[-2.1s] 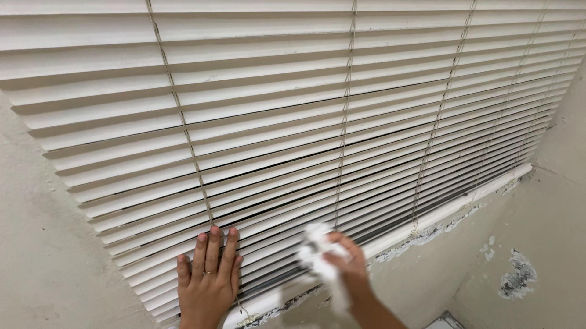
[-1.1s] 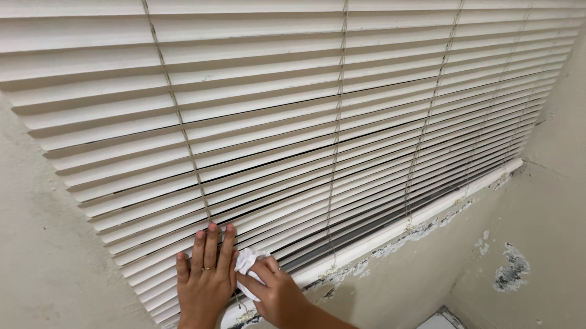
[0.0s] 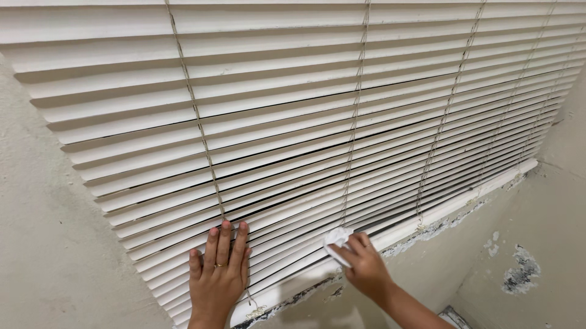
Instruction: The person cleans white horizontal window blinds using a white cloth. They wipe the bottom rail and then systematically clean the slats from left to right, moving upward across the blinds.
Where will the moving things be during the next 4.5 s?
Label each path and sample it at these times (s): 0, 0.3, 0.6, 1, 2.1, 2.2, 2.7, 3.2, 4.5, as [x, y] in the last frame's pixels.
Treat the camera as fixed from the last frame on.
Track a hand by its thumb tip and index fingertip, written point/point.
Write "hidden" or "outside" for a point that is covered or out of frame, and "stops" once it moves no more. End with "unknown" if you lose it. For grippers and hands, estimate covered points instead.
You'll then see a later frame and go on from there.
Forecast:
white cloth: [337, 242] [282, 285] [317, 259] [305, 279] [137, 296] [170, 297] [164, 303] [202, 315] [356, 228]
left hand: [248, 247]/[243, 223] [249, 247]/[243, 223] [248, 246]/[242, 222] [252, 247]/[247, 222] [158, 313]/[154, 309] [159, 311]/[157, 307] [157, 315]/[155, 308] [168, 308]/[164, 309] [320, 263]/[309, 231]
right hand: [348, 258]/[329, 246] [295, 310]/[280, 294] [327, 284]/[307, 265] [314, 306]/[297, 287] [166, 316]/[135, 311] [207, 314]/[173, 309] [184, 322]/[168, 321] [227, 319]/[201, 326] [357, 246]/[352, 230]

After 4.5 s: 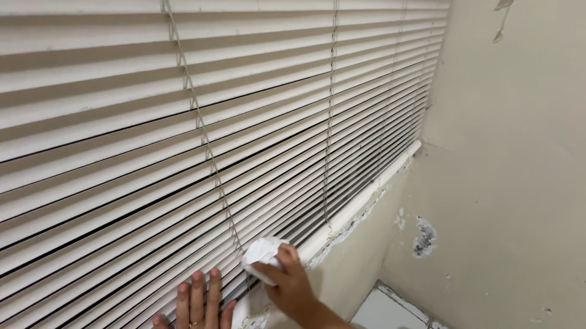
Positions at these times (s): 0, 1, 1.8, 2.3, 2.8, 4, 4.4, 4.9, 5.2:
white cloth: [262, 256] [319, 217] [323, 228] [273, 268] [361, 222] [330, 193] [384, 164] [356, 161] [373, 151]
left hand: [233, 303]/[215, 272] [228, 301]/[211, 273] [225, 299]/[208, 272] [227, 300]/[210, 272] [270, 307]/[267, 281] [284, 296]/[278, 271] [279, 294]/[277, 274] [274, 284]/[277, 270] [274, 282]/[277, 269]
right hand: [266, 274]/[256, 261] [317, 224]/[310, 217] [323, 247]/[313, 235] [282, 292]/[265, 282] [358, 240]/[354, 225] [331, 205]/[324, 196] [379, 176]/[378, 168] [350, 173]/[346, 170] [367, 163]/[364, 154]

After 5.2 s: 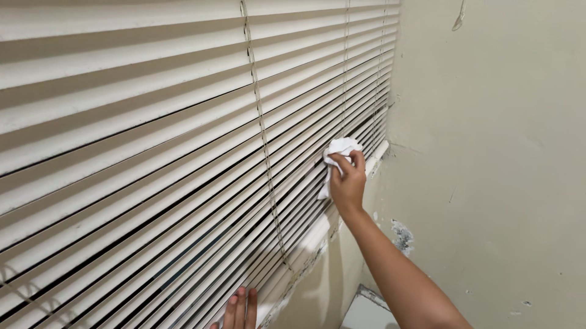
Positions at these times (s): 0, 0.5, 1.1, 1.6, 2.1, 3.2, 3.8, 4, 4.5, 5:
white cloth: [340, 154] [321, 167] [310, 173] [326, 162] [331, 170] [293, 210] [318, 183] [290, 185] [114, 179] [217, 139]
left hand: [248, 304]/[250, 291] [282, 291]/[276, 262] [265, 234]/[253, 199] [267, 231]/[258, 197] [265, 231]/[256, 197] [269, 231]/[260, 197] [278, 259]/[272, 227] [248, 283]/[210, 248] [107, 258]/[64, 209] [107, 263]/[57, 213]
right hand: [334, 166]/[331, 157] [313, 181]/[309, 172] [304, 187]/[299, 181] [319, 175]/[315, 167] [319, 181]/[318, 172] [292, 222]/[289, 220] [310, 200]/[309, 193] [283, 210]/[280, 205] [143, 223]/[125, 214] [236, 164]/[223, 156]

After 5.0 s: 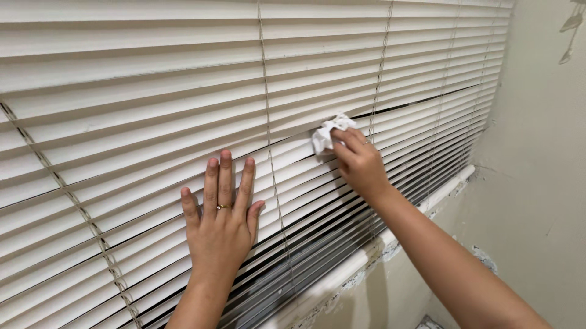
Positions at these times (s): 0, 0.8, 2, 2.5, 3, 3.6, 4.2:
white cloth: [331, 133] [293, 147] [357, 133] [291, 145] [346, 128] [338, 139] [270, 177]
left hand: [263, 199]/[249, 159] [257, 196]/[244, 156] [256, 194]/[244, 156] [255, 193]/[243, 155] [256, 192]/[244, 154] [255, 193]/[245, 154] [249, 191]/[242, 153]
right hand: [341, 154]/[334, 146] [295, 180]/[284, 170] [355, 154]/[348, 147] [299, 175]/[291, 165] [347, 148]/[340, 140] [342, 157]/[335, 152] [283, 210]/[277, 202]

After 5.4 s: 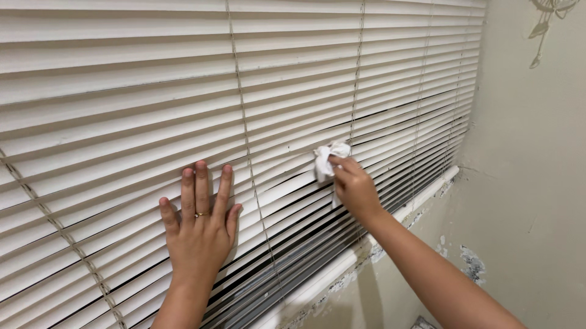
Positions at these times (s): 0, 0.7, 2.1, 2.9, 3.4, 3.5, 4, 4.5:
white cloth: [329, 160] [313, 171] [356, 183] [286, 220] [329, 198] [337, 196] [273, 224] [348, 184]
right hand: [336, 175]/[331, 171] [316, 185]/[309, 186] [353, 194]/[352, 189] [294, 243]/[285, 236] [327, 214]/[324, 207] [336, 209]/[334, 202] [277, 239]/[270, 232] [350, 189]/[347, 189]

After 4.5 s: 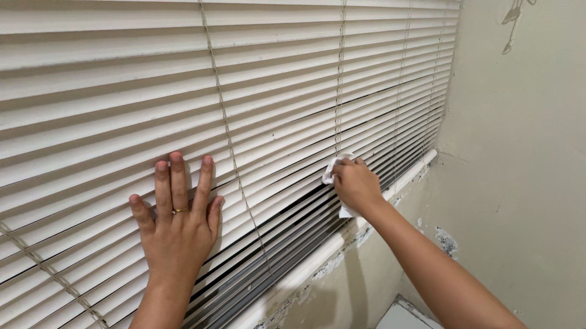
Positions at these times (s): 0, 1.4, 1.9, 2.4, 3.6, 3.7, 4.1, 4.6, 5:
white cloth: [335, 171] [296, 225] [233, 215] [148, 246] [178, 220] [214, 202] [167, 227] [210, 205] [251, 224]
left hand: [219, 198]/[207, 157] [144, 287]/[92, 258] [120, 312]/[63, 287] [86, 303]/[19, 270] [76, 291]/[27, 255] [77, 292]/[28, 256] [75, 291]/[24, 257] [76, 291]/[28, 257] [70, 287]/[22, 252]
right hand: [337, 177]/[335, 176] [303, 249]/[294, 239] [235, 250]/[223, 240] [180, 287]/[144, 282] [193, 252]/[177, 245] [221, 227]/[210, 224] [185, 256]/[164, 256] [218, 227]/[209, 228] [258, 241]/[248, 243]

